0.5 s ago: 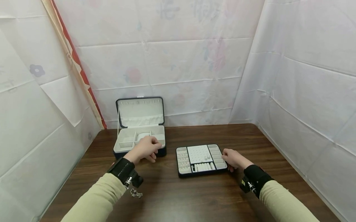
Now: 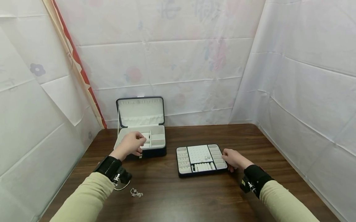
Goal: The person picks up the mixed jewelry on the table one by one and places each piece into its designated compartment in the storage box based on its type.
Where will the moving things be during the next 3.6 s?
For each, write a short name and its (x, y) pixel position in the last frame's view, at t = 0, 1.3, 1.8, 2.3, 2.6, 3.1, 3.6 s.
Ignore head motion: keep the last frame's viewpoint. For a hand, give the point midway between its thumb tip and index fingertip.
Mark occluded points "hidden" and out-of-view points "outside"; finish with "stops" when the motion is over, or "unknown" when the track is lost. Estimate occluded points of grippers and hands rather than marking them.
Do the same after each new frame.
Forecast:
left hand: (140, 141) (111, 142) (109, 145) (109, 152) stops

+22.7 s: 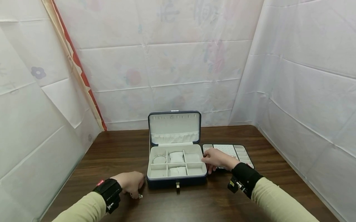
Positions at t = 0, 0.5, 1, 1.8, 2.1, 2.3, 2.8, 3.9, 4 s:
silver chain bracelet: (137, 196) (136, 195) (133, 196) (131, 195) hidden hidden hidden (156, 158) hidden
left hand: (130, 195) (129, 195) (130, 194) (129, 191) (130, 188) (129, 183) (133, 170) (151, 154) unknown

